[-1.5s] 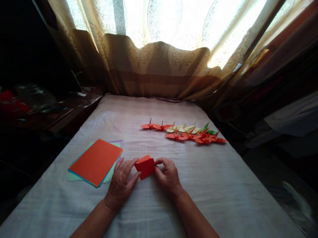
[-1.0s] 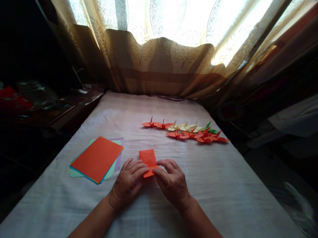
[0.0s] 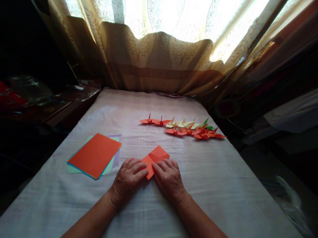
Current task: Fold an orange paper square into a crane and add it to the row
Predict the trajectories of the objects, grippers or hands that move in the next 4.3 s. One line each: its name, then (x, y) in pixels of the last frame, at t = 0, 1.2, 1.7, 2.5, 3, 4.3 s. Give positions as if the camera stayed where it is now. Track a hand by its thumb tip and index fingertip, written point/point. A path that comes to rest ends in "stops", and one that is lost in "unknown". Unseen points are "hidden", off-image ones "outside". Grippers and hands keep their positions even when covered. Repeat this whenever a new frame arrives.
left hand: (144, 171)/(148, 172) (148, 177)/(152, 167) (148, 177)/(152, 167) (148, 178)/(153, 167) (143, 184)/(148, 168) (149, 165)/(148, 165)
right hand: (155, 168)/(152, 165) (156, 165)/(155, 164) (157, 171)/(153, 169) (158, 175)/(154, 169) (159, 175)/(155, 170) (170, 168)/(165, 157)

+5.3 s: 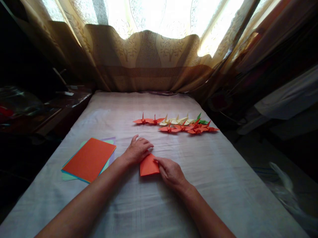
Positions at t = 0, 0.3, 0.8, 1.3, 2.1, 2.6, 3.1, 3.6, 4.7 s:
folded orange paper square: (149, 165) (148, 165) (146, 160) (145, 158) (147, 153) (146, 153) (145, 154) (144, 157) (139, 137)
left hand: (148, 151)/(152, 148) (146, 159)/(147, 161) (149, 177)/(149, 170) (139, 170)/(145, 169) (145, 171)/(148, 162) (146, 173)/(148, 162) (143, 176)/(147, 164) (131, 176)/(135, 170) (136, 141)/(136, 136)
right hand: (160, 165)/(152, 160) (155, 166)/(150, 163) (155, 168)/(149, 162) (153, 168)/(148, 163) (151, 158)/(153, 160) (151, 158)/(153, 160) (153, 158)/(153, 158) (154, 158)/(151, 153) (144, 141)/(142, 137)

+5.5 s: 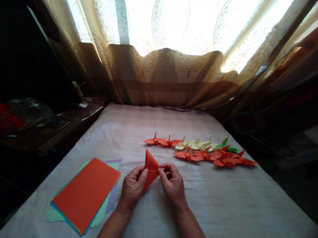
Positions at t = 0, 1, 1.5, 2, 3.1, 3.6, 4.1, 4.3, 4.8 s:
folded orange paper square: (151, 169) (153, 173) (152, 173) (151, 172) (152, 174) stops
left hand: (148, 169)/(150, 171) (152, 172)/(153, 166) (151, 172)/(151, 165) (152, 172)/(151, 165) (144, 173)/(150, 165) (142, 172)/(147, 165) (141, 172)/(147, 167) (140, 174)/(148, 162) (141, 171)/(146, 164)
right hand: (160, 168)/(161, 169) (157, 172)/(152, 167) (157, 172)/(152, 167) (157, 172)/(151, 167) (161, 171)/(155, 164) (158, 174)/(154, 164) (163, 172)/(160, 162) (163, 172)/(157, 167) (162, 171)/(159, 168)

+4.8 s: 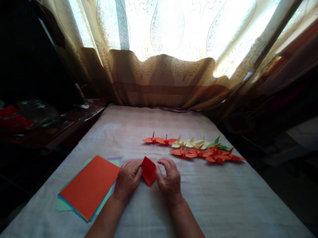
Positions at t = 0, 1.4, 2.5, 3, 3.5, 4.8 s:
folded orange paper square: (149, 171) (148, 174) (146, 165) (148, 171) (148, 176) (137, 191)
left hand: (141, 168)/(146, 162) (140, 172)/(145, 167) (140, 162)/(143, 159) (143, 166)/(147, 163) (142, 167)/(146, 166) (127, 191)/(135, 184)
right hand: (159, 168)/(157, 164) (154, 175)/(153, 171) (153, 171)/(151, 165) (158, 171)/(150, 169) (154, 185)/(149, 180) (146, 201)/(141, 182)

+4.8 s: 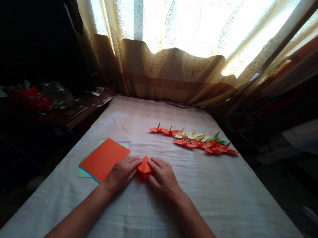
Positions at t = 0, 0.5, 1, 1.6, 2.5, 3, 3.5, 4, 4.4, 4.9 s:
folded orange paper square: (144, 168) (146, 170) (146, 169) (146, 171) (149, 167) (151, 167) (151, 165) (150, 164) (152, 163) (154, 164)
left hand: (136, 167)/(142, 162) (137, 176)/(147, 165) (141, 185)/(147, 168) (144, 188)/(149, 168) (144, 163)/(145, 163) (144, 163)/(144, 166) (145, 167)/(149, 161) (148, 173)/(150, 163) (147, 171)/(150, 164) (146, 174)/(149, 161)
right hand: (151, 176)/(147, 161) (154, 172)/(148, 164) (156, 168)/(148, 161) (148, 159)/(146, 158) (152, 160)/(150, 158) (153, 155)/(152, 159) (154, 153)/(153, 153) (150, 167)/(150, 155) (154, 167)/(154, 155) (155, 175)/(157, 161)

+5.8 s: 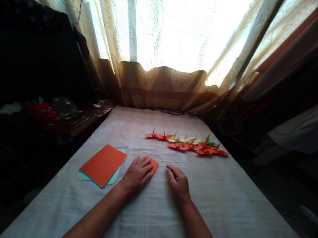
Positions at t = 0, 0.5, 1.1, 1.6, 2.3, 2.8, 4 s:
folded orange paper square: (152, 166) (152, 166) (150, 169) (147, 162) (146, 159) (146, 160) (146, 163)
left hand: (151, 174)/(153, 168) (151, 172)/(154, 166) (146, 162)/(147, 159) (143, 154)/(143, 152) (141, 156)/(143, 155) (146, 168)/(147, 167) (142, 166)/(143, 167)
right hand: (169, 170)/(165, 166) (162, 155)/(158, 153) (164, 156)/(161, 153) (160, 158)/(156, 156) (150, 164)/(148, 164) (150, 167)/(148, 166) (152, 166)/(151, 166)

